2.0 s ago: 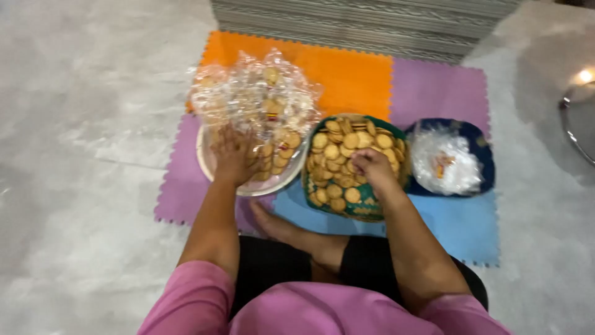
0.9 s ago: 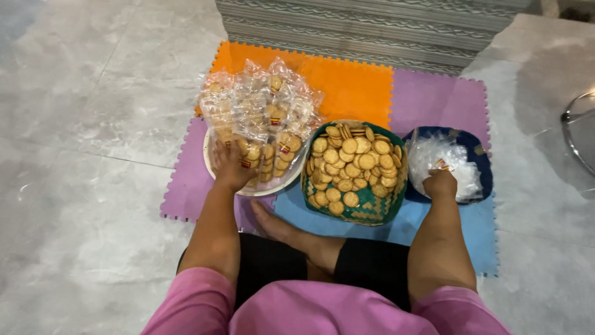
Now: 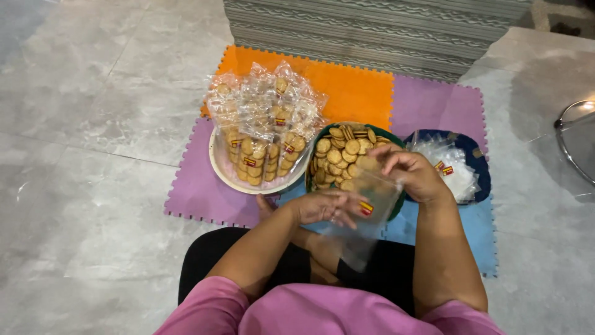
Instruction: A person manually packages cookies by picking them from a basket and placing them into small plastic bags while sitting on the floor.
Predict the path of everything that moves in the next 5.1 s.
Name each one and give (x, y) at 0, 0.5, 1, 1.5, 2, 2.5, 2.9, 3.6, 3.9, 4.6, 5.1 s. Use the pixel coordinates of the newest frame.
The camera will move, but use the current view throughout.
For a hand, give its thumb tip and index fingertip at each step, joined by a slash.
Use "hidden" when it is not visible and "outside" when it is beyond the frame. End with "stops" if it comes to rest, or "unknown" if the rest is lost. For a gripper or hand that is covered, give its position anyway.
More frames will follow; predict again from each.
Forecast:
clear plastic bag with red and yellow label: (363, 214) (335, 214) (329, 208) (326, 204) (332, 203) (332, 195) (314, 181) (306, 179) (307, 180) (315, 192) (338, 160)
round golden cookie: hidden hidden hidden hidden hidden hidden hidden hidden hidden (322, 190) (327, 163)
left hand: (347, 196)/(366, 199) (330, 169)/(377, 192) (311, 162)/(358, 178) (328, 168)/(351, 172) (330, 193)/(352, 180) (329, 175)/(342, 179) (308, 160)/(325, 166) (295, 152)/(321, 166) (299, 155)/(323, 170) (312, 165)/(334, 184) (300, 153)/(324, 166)
right hand: (383, 177)/(384, 174) (360, 181)/(364, 183) (369, 165)/(360, 156) (347, 193)/(350, 188) (351, 197)/(352, 194) (351, 191)/(356, 188) (355, 158)/(355, 146) (332, 199)/(338, 192) (335, 196)/(340, 192) (343, 165)/(338, 169) (360, 157)/(368, 160)

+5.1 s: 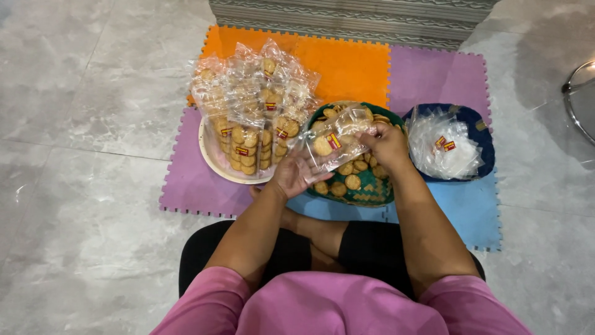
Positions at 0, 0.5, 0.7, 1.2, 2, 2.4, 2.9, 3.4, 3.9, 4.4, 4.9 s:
clear plastic bag with red and yellow label: (333, 141) (330, 146) (327, 141) (326, 141) (341, 145) (339, 145) (314, 129) (313, 128) (327, 137) (332, 153) (322, 141)
round golden cookie: (323, 145) (316, 145) (312, 142) (311, 141) (321, 145) (319, 144) (299, 129) (299, 131) (311, 136) (318, 145) (339, 135)
round golden cookie: hidden hidden hidden hidden hidden hidden (357, 145) (370, 139) hidden hidden hidden
left hand: (292, 136)/(319, 149) (318, 155)/(316, 154) (315, 152)/(312, 153) (311, 148)/(309, 152) (322, 154)/(319, 149) (321, 154)/(319, 151) (296, 136)/(294, 140) (294, 138)/(292, 141) (311, 143)/(309, 140) (316, 154)/(314, 147) (301, 144)/(306, 136)
right hand: (357, 136)/(365, 138) (350, 150)/(347, 145) (365, 121)/(358, 122) (347, 192)/(359, 186) (351, 189)/(350, 174) (348, 190)/(355, 180) (364, 145)/(366, 138) (377, 138)/(378, 129) (368, 130)/(367, 119) (346, 173)/(339, 152) (358, 159)/(352, 139)

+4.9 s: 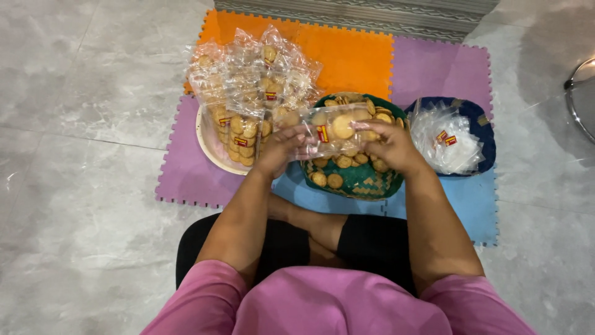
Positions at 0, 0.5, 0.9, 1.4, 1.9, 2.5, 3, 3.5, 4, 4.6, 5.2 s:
clear plastic bag with red and yellow label: (325, 132) (325, 131) (326, 130) (336, 138) (337, 154) (330, 167) (318, 141) (327, 150) (332, 163) (329, 162) (333, 136)
round golden cookie: (343, 127) (335, 129) (327, 130) (333, 132) (328, 149) (321, 164) (308, 145) (316, 154) (319, 167) (317, 164) (318, 130)
round golden cookie: hidden hidden hidden hidden hidden hidden hidden hidden (363, 127) (347, 156) (337, 142)
left hand: (304, 134)/(308, 127) (301, 136)/(306, 125) (304, 136)/(308, 129) (323, 151)/(320, 139) (283, 121)/(320, 132) (328, 175)/(331, 162) (310, 154)/(311, 139) (319, 162)/(324, 147) (319, 175)/(326, 159) (315, 164)/(323, 139) (314, 143)/(313, 137)
right hand: (362, 151)/(357, 131) (370, 131)/(372, 122) (375, 119)/(362, 124) (352, 150)/(347, 137) (358, 156)/(345, 144) (345, 162)/(344, 156) (355, 157)/(354, 144) (366, 133)/(366, 130) (369, 127)/(374, 114) (351, 161)/(346, 146) (344, 152)/(345, 128)

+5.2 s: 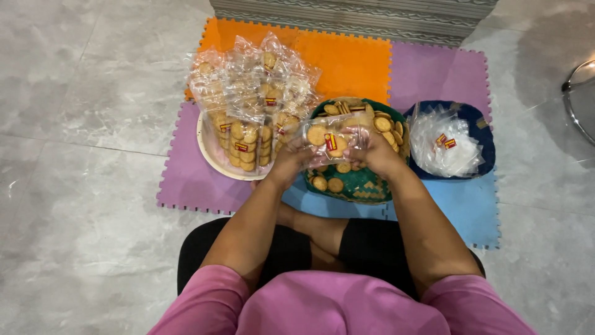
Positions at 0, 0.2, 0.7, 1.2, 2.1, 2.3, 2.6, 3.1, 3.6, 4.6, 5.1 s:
clear plastic bag with red and yellow label: (333, 140) (333, 141) (336, 160) (329, 165) (339, 138) (341, 134) (337, 132) (337, 136) (322, 120) (322, 126) (323, 128)
round golden cookie: (317, 135) (316, 135) (319, 160) (310, 178) (305, 142) (310, 137) (304, 133) (303, 134) (288, 126) (289, 128) (291, 130)
round golden cookie: (337, 146) (334, 149) (332, 170) (323, 183) (313, 155) (316, 151) (311, 147) (309, 148) (296, 139) (296, 141) (297, 144)
left hand: (314, 148)/(312, 142) (314, 146)/(311, 145) (289, 127)/(321, 139) (325, 178)/(322, 170) (310, 144)/(310, 128) (315, 147)/(314, 136) (303, 137)/(300, 130) (310, 144)/(302, 128) (291, 128)/(286, 116) (290, 132)/(287, 119) (290, 132)/(288, 121)
right hand: (343, 156)/(344, 132) (345, 155)/(344, 138) (352, 163)/(346, 157) (334, 165)/(338, 168) (357, 139)/(359, 135) (360, 126)/(363, 122) (368, 126)/(374, 122) (362, 135)/(368, 129) (377, 129)/(378, 127) (392, 114)/(402, 111) (390, 114)/(400, 111)

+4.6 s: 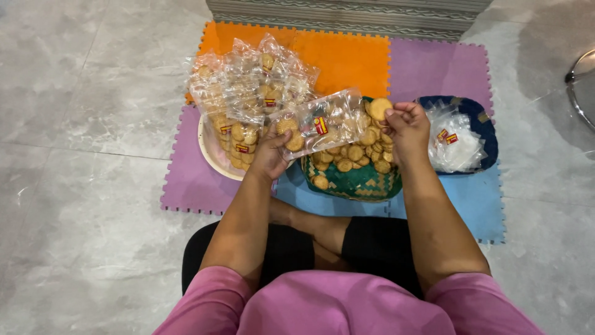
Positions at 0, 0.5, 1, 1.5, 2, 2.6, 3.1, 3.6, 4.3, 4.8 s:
clear plastic bag with red and yellow label: (320, 125) (321, 128) (323, 128) (334, 138) (336, 135) (335, 137) (337, 138) (337, 135) (332, 141) (331, 138)
round golden cookie: (286, 128) (289, 130) (291, 130) (303, 136) (304, 136) (305, 138) (304, 137) (302, 139) (297, 142) (296, 141)
round golden cookie: (295, 141) (296, 144) (298, 144) (308, 151) (312, 151) (311, 154) (313, 153) (312, 155) (307, 157) (305, 157)
round golden cookie: (380, 109) (377, 112) (368, 121) (327, 141) (328, 138) (326, 139) (326, 136) (323, 133) (315, 139) (313, 136)
left hand: (288, 132)/(284, 120) (288, 133)/(286, 122) (293, 136)/(291, 123) (307, 145)/(304, 127) (313, 150)/(305, 129) (317, 151)/(306, 133) (315, 148)/(311, 134) (313, 147)/(311, 134) (302, 131)/(313, 138) (305, 141)/(301, 137)
right hand: (389, 110)/(399, 106) (387, 110)/(397, 107) (366, 118)/(363, 117) (343, 151)/(340, 132) (338, 140)/(341, 130) (333, 153)/(341, 142) (337, 140)/(342, 139) (339, 144)/(343, 135) (339, 152)/(335, 139) (346, 145)/(343, 141)

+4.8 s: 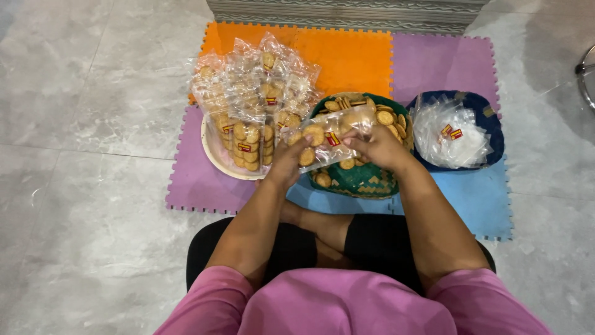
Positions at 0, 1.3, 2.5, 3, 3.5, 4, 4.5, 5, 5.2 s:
clear plastic bag with red and yellow label: (331, 137) (304, 122) (320, 136) (316, 133) (315, 134) (324, 140) (327, 143) stops
round golden cookie: (297, 140) hidden (282, 134) (279, 131) (280, 133) (289, 137) (291, 137) (294, 139) (296, 140)
round golden cookie: (306, 156) (285, 146) (293, 152) (290, 151) (290, 151) (297, 155) (300, 156) stops
round golden cookie: (313, 135) (288, 125) (302, 133) (299, 131) (299, 132) (308, 136) (311, 137) stops
round golden cookie: hidden hidden (364, 121) (367, 114) (363, 120) (337, 146) (329, 148) (322, 149) (319, 154)
left hand: (306, 140)/(302, 137) (277, 125)/(286, 127) (295, 135)/(296, 129) (291, 134)/(294, 131) (292, 134)/(293, 130) (299, 139)/(298, 132) (300, 141)/(298, 135) (307, 140)/(305, 135) (309, 143)/(307, 137)
right hand: (347, 144)/(344, 140) (320, 183)/(322, 172) (366, 124)/(369, 108) (372, 117)/(382, 107) (366, 124)/(376, 109) (344, 152)/(339, 133) (344, 153)/(338, 134) (341, 149)/(339, 142) (342, 152)/(340, 145)

